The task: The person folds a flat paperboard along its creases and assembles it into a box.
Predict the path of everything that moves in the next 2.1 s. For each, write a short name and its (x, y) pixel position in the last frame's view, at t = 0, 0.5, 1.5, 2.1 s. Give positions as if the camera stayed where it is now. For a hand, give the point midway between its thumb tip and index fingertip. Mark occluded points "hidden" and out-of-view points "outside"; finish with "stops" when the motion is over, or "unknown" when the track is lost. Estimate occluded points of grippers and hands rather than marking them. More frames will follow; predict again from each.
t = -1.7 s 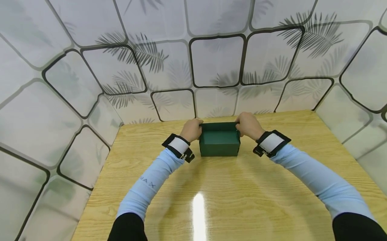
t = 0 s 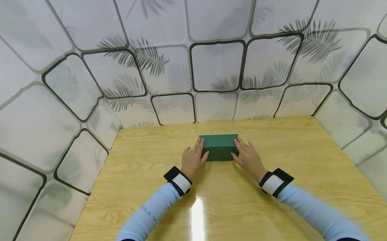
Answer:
left hand: (206, 145) (205, 142) (203, 137) (207, 153)
right hand: (233, 147) (232, 140) (231, 140) (234, 150)

